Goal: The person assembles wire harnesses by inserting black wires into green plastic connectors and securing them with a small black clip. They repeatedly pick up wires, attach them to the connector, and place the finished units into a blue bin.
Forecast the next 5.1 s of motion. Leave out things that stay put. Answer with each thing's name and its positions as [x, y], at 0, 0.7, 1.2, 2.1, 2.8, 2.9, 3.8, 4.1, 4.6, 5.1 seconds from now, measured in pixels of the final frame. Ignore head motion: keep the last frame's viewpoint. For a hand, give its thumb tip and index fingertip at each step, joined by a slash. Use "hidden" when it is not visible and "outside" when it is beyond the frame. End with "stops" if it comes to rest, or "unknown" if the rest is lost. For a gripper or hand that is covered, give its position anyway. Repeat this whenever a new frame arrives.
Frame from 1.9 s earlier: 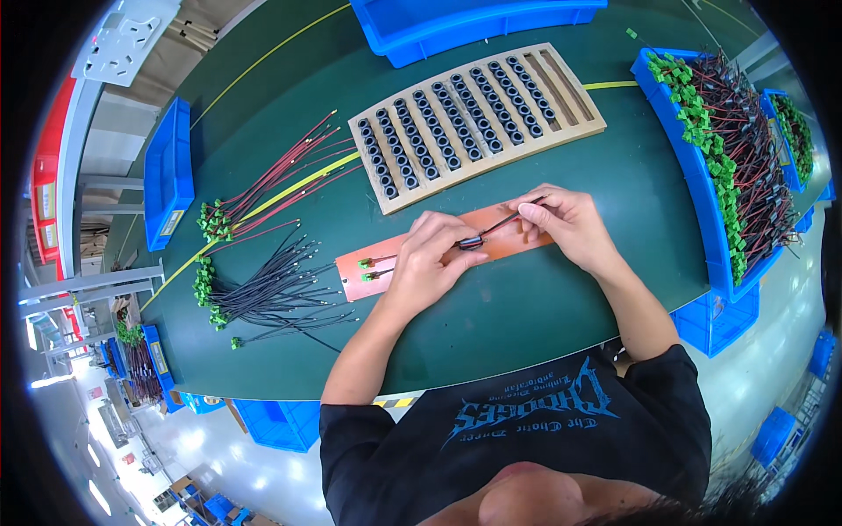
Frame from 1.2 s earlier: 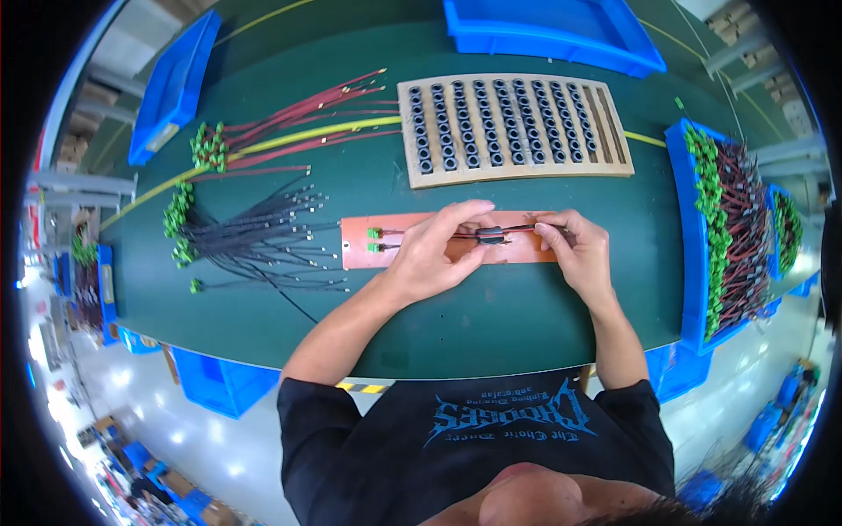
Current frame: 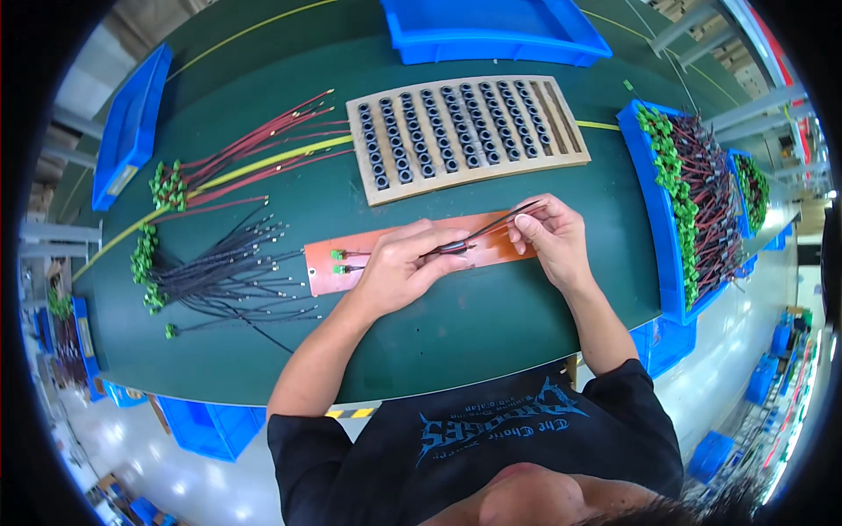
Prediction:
red and black wire harness with black ferrite core and green connectors: [453, 247] [452, 248] [450, 241] [445, 248] [409, 201] [420, 209] [497, 145] [491, 149] [482, 149] [489, 131]
left hand: [456, 260]/[461, 234] [460, 269]/[464, 232] [452, 255]/[455, 227] [454, 262]/[457, 231] [449, 208]/[423, 158] [455, 207]/[432, 148] [489, 299]/[507, 274] [491, 310]/[509, 283] [491, 305]/[508, 281] [486, 297]/[498, 281]
right hand: [518, 219]/[516, 214] [517, 210]/[501, 226] [525, 199]/[508, 212] [520, 201]/[500, 201] [450, 187]/[429, 185] [437, 190]/[422, 187] [498, 108]/[479, 132] [504, 111]/[473, 139] [495, 140]/[457, 132] [503, 109]/[472, 125]

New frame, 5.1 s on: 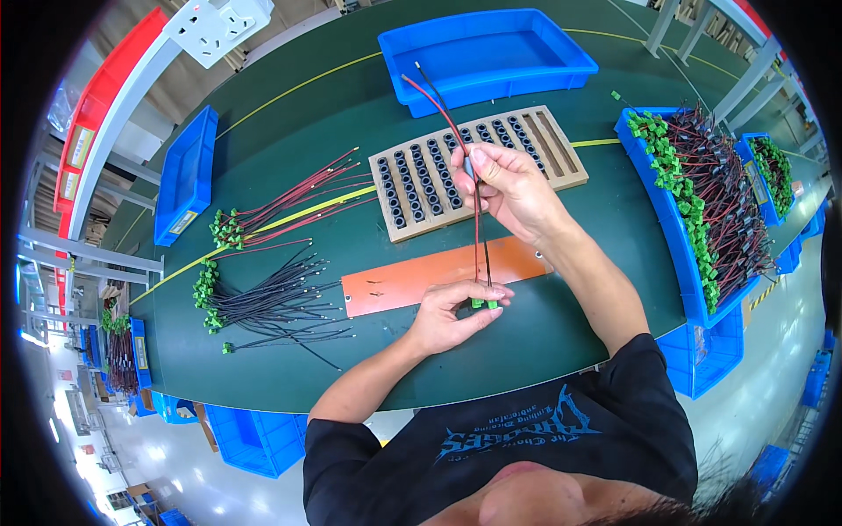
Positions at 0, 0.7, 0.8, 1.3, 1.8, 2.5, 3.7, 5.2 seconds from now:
red and black wire harness with black ferrite core and green connectors: [472, 168] [467, 178] [466, 182] [450, 232] [455, 254] [476, 174] [496, 175] [491, 308]
left hand: [495, 314]/[502, 298] [483, 292]/[476, 265] [480, 286]/[468, 259] [472, 275]/[463, 257] [470, 275]/[460, 258] [498, 310]/[501, 294] [504, 310]/[513, 292] [492, 315]/[503, 306]
right hand: [474, 149]/[453, 166] [466, 157]/[443, 170] [461, 168]/[440, 174] [447, 254]/[427, 235] [447, 270]/[429, 252] [468, 155]/[459, 171] [511, 129]/[497, 170] [492, 256]/[480, 268]

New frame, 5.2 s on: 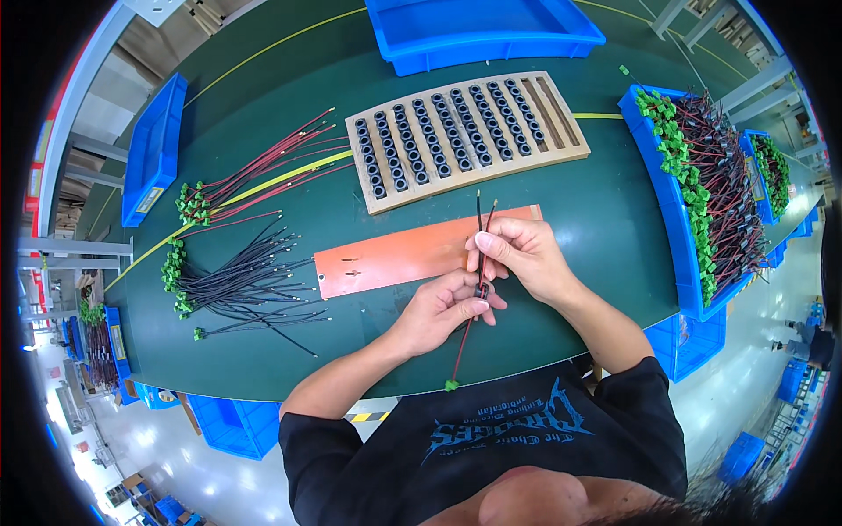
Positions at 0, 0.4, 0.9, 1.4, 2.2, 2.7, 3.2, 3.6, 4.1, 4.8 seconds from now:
red and black wire harness with black ferrite core and green connectors: [482, 291] [492, 304] [482, 294] [475, 292] [466, 296] [484, 294] [479, 290] [484, 296] [485, 301] [465, 288]
left hand: [482, 298]/[493, 287] [494, 317]/[500, 304] [490, 306]/[499, 281] [463, 273]/[487, 292] [458, 266]/[475, 297] [485, 296]/[499, 290] [481, 300]/[494, 277] [484, 304]/[501, 291] [482, 304]/[501, 297] [474, 288]/[477, 280]
right hand: [484, 234]/[470, 246] [495, 220]/[472, 226] [511, 205]/[490, 225] [519, 216]/[506, 264] [490, 262]/[506, 291] [508, 215]/[507, 250] [492, 237]/[477, 225] [494, 250]/[483, 248] [499, 230]/[507, 239] [488, 223]/[468, 221]

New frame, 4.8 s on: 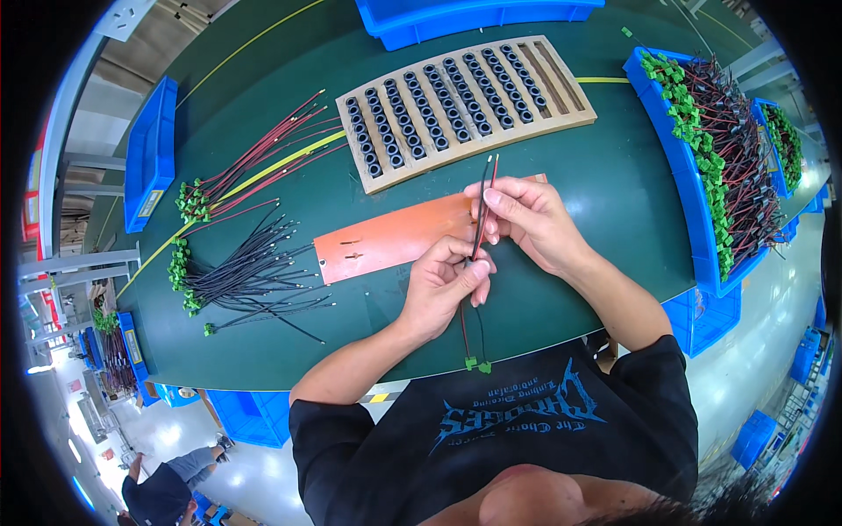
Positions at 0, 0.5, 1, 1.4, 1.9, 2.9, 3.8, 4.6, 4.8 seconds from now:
red and black wire harness with black ferrite core and green connectors: [470, 266] [482, 271] [483, 274] [481, 271] [490, 278] [482, 281] [491, 277] [492, 277] [495, 270]
left hand: [479, 264]/[482, 257] [482, 266]/[496, 273] [481, 270]/[499, 273] [478, 268]/[495, 253] [484, 277]/[507, 266] [475, 253]/[495, 276] [494, 283]/[508, 266] [495, 283]/[509, 261] [495, 283]/[499, 239]
right hand: [490, 195]/[469, 195] [485, 213]/[464, 220] [492, 200]/[464, 210] [510, 168]/[481, 178] [512, 174]/[484, 195] [516, 203]/[530, 228] [493, 204]/[475, 207] [500, 181]/[496, 194] [502, 175]/[488, 190]

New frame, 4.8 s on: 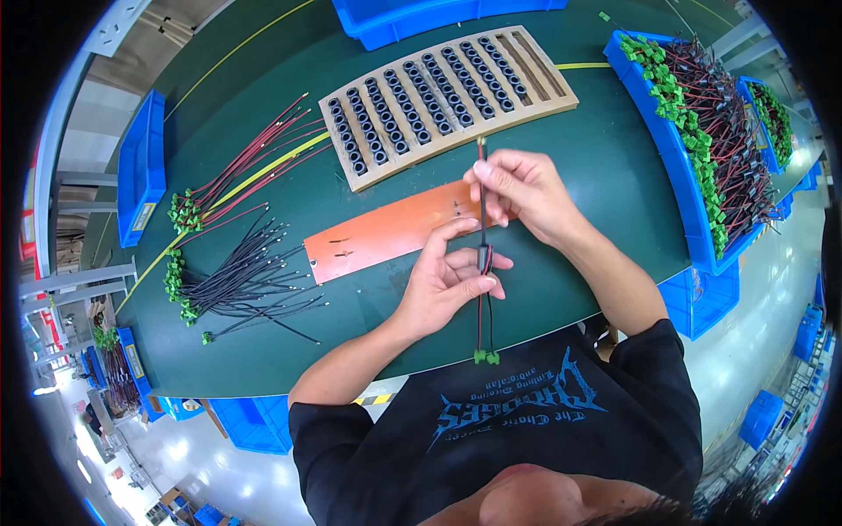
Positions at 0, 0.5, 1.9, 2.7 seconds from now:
red and black wire harness with black ferrite core and green connectors: [484, 259] [489, 243] [457, 247] [492, 274]
left hand: [486, 272]/[487, 229] [489, 274]/[487, 230] [437, 227]/[467, 235] [490, 286]/[507, 256]
right hand: [485, 164]/[473, 181] [495, 152]/[481, 167] [487, 167]/[476, 198] [473, 184]/[464, 216]

